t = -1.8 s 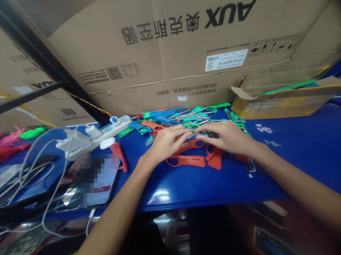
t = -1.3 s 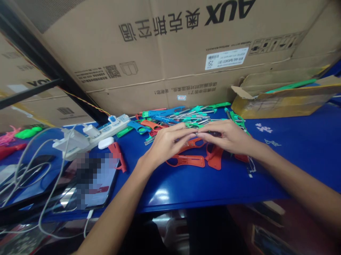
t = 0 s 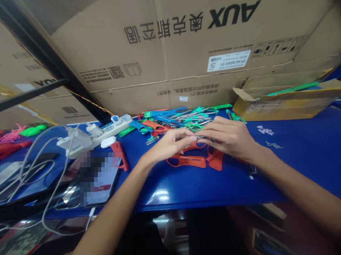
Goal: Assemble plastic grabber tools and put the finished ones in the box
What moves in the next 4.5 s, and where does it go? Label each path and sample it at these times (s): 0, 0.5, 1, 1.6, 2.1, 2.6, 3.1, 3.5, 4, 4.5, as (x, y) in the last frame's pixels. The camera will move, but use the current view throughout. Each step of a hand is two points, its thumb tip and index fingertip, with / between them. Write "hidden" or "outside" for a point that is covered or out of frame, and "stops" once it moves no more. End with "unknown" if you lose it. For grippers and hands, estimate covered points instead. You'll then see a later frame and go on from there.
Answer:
metal tube with green collar and wires: (198, 137) (202, 110) (212, 110) (172, 125) (138, 126) (150, 169) (152, 170) (153, 179) (155, 176) (152, 181)
red plastic handle shell: (187, 161) (187, 161) (187, 161) (187, 161) (187, 161) (184, 172) (182, 175) (181, 174) (180, 174) (177, 177)
left hand: (198, 138)/(196, 143) (191, 125)/(193, 128) (200, 130)/(201, 134) (200, 146)/(216, 125) (167, 128)/(174, 121) (162, 169)/(163, 157) (159, 171)/(161, 167) (163, 177)/(166, 173) (164, 174)/(167, 174) (163, 178)/(166, 175)
right hand: (200, 141)/(195, 135) (205, 128)/(205, 134) (199, 127)/(198, 135) (196, 146)/(199, 151) (203, 128)/(198, 132) (194, 174)/(189, 160) (186, 165)/(187, 163) (191, 170)/(194, 170) (191, 169)/(193, 169) (191, 167)/(191, 166)

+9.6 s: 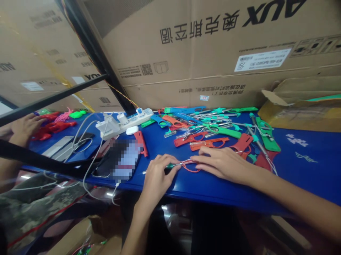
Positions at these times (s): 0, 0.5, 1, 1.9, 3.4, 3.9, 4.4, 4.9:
metal tube with green collar and wires: (170, 166) (174, 164) (176, 164) (176, 165) (178, 167) (179, 167) (180, 165) (164, 172)
red plastic handle shell: (196, 166) (196, 166) (196, 165) (192, 166) (200, 167) (202, 167) (204, 164) (201, 163)
left hand: (180, 166)/(180, 166) (183, 164)/(184, 164) (185, 166)/(185, 164) (180, 165)/(183, 162) (186, 167)/(187, 164) (187, 167)/(188, 164) (192, 167)/(189, 157) (197, 168)/(195, 160)
right hand: (199, 166)/(192, 161) (198, 167)/(187, 161) (196, 170)/(188, 165) (194, 170)/(187, 163) (198, 163)/(198, 163) (203, 156)/(198, 157) (210, 165)/(207, 161) (208, 166)/(195, 160)

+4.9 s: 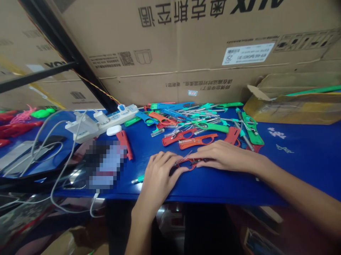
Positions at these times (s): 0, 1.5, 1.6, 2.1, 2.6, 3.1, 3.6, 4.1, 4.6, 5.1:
metal tube with green collar and wires: (152, 176) (149, 174) (149, 173) (150, 176) (160, 169) (161, 168) (163, 166) (161, 167) (158, 167) (153, 167)
left hand: (187, 168)/(184, 160) (185, 166)/(183, 162) (184, 166)/(182, 161) (185, 166)/(182, 161) (171, 165)/(172, 162) (173, 164)/(175, 162) (174, 162)/(177, 161) (171, 164)/(174, 161) (170, 163)/(172, 163) (171, 164)/(169, 153)
right hand: (199, 165)/(184, 160) (196, 165)/(183, 159) (195, 164)/(183, 158) (189, 171)/(184, 159) (188, 169)/(182, 160) (188, 168)/(182, 160) (190, 169)/(184, 160) (189, 165)/(181, 159) (200, 128)/(198, 127) (195, 115)/(196, 115)

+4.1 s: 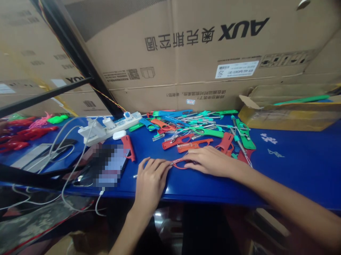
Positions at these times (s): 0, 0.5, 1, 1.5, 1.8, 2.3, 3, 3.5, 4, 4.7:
metal tube with green collar and wires: (160, 168) (157, 168) (153, 168) (146, 171) (146, 171) (146, 171) (152, 168) (152, 170) (155, 166) (154, 176)
red plastic handle shell: (185, 163) (187, 162) (182, 164) (182, 164) (182, 164) (182, 164) (188, 159) (189, 162) (191, 165) (192, 167)
small green plastic trigger: hidden hidden hidden (177, 166) (180, 171) (175, 171) (183, 163) (185, 164) (188, 166) (187, 167)
left hand: (169, 166)/(172, 164) (169, 165)/(170, 165) (169, 166)/(168, 156) (174, 186)/(175, 165) (181, 187)/(183, 174) (175, 173)/(178, 164) (179, 162)/(178, 164) (181, 162)/(179, 164) (185, 166)/(182, 166) (182, 166)/(182, 168)
right hand: (186, 167)/(179, 162) (196, 133)/(195, 133) (193, 122)/(194, 122) (179, 165)/(182, 167) (183, 179)/(182, 176) (200, 167)/(198, 152) (195, 169)/(193, 161) (194, 169)/(193, 162) (196, 169)/(194, 169) (196, 170)/(194, 168)

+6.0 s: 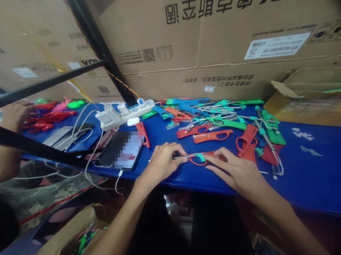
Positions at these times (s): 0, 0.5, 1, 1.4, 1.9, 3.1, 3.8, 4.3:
red plastic handle shell: (203, 158) (205, 159) (204, 160) (205, 157) (204, 156) (209, 157) (207, 158) (211, 154)
left hand: (186, 158)/(186, 158) (184, 157)/(186, 158) (182, 159)/(185, 160) (183, 157)/(190, 153) (185, 156)/(193, 148) (187, 155)/(198, 152) (187, 155)/(189, 156) (182, 154)/(185, 151)
right hand: (210, 167)/(204, 156) (212, 166)/(204, 156) (210, 162)/(206, 156) (216, 151)/(212, 154) (205, 144)/(204, 145) (204, 157)/(202, 153) (202, 158)/(208, 162) (254, 89)/(248, 88)

